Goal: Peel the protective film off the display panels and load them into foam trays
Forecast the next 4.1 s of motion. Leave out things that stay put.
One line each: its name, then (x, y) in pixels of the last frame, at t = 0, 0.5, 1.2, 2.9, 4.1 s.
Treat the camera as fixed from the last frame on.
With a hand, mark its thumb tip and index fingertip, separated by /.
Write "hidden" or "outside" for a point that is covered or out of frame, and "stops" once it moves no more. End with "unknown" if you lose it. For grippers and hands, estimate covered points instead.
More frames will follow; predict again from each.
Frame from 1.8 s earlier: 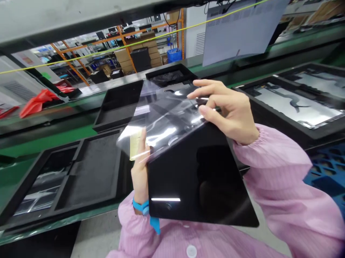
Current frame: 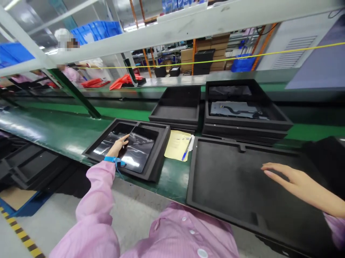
display panel with clear film: (137, 148) (155, 149) stops
display panel with clear film: outside outside outside outside (225, 185)
empty black foam tray: (256, 190) (256, 190) (235, 188) (245, 109) (245, 109)
black two-slot foam tray: outside outside outside outside (266, 200)
left hand: (130, 138)/(130, 133) (170, 158)/(170, 146) (180, 168)/(179, 158) (316, 235)/(268, 186) (192, 187)/(186, 168)
right hand: (266, 172)/(262, 169) outside (326, 188)/outside unknown

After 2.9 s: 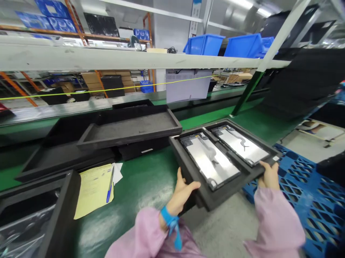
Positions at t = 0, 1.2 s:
display panel with clear film: (209, 159) (143, 196)
black two-slot foam tray: (225, 154) (167, 184)
left hand: (192, 187)/(175, 171) (116, 231)/(110, 210)
right hand: (262, 152)/(263, 152) (201, 196)/(218, 179)

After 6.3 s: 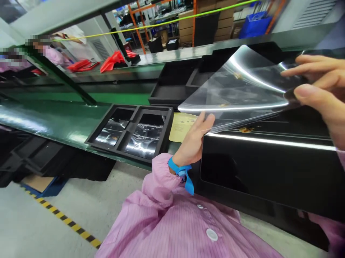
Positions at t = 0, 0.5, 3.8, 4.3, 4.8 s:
display panel with clear film: (270, 147) (151, 88) hidden (147, 132) (147, 132)
display panel with clear film: hidden (232, 152) (325, 184) (336, 166) outside
left hand: (211, 116)/(209, 108) (143, 121)/(145, 98) (221, 133)/(224, 116) (219, 119)/(219, 111) (220, 119)/(219, 107)
right hand: (298, 88)/(303, 103) (217, 176)/(208, 170) outside outside outside

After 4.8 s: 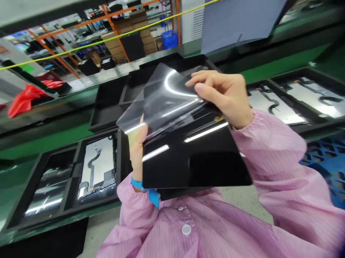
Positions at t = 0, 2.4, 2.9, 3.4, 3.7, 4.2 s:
display panel with clear film: (98, 168) (98, 168) (98, 168) (98, 168) (88, 176) (66, 172)
display panel with clear film: (191, 140) (1, 141) (45, 179) (35, 185) (29, 183) (27, 162)
black two-slot foam tray: (73, 178) (73, 178) (73, 178) (69, 176) (66, 180) (52, 170)
yellow paper sheet: (134, 136) (134, 136) (134, 136) (134, 136) (138, 142) (137, 143)
blue and white pen: hidden (147, 140) (147, 140) (147, 140) (150, 143) (138, 144)
left hand: (146, 127)/(144, 116) (23, 174)/outside (72, 167)/(67, 163) (129, 185)/(126, 176) (113, 205)/(104, 203) (70, 208)/(45, 212)

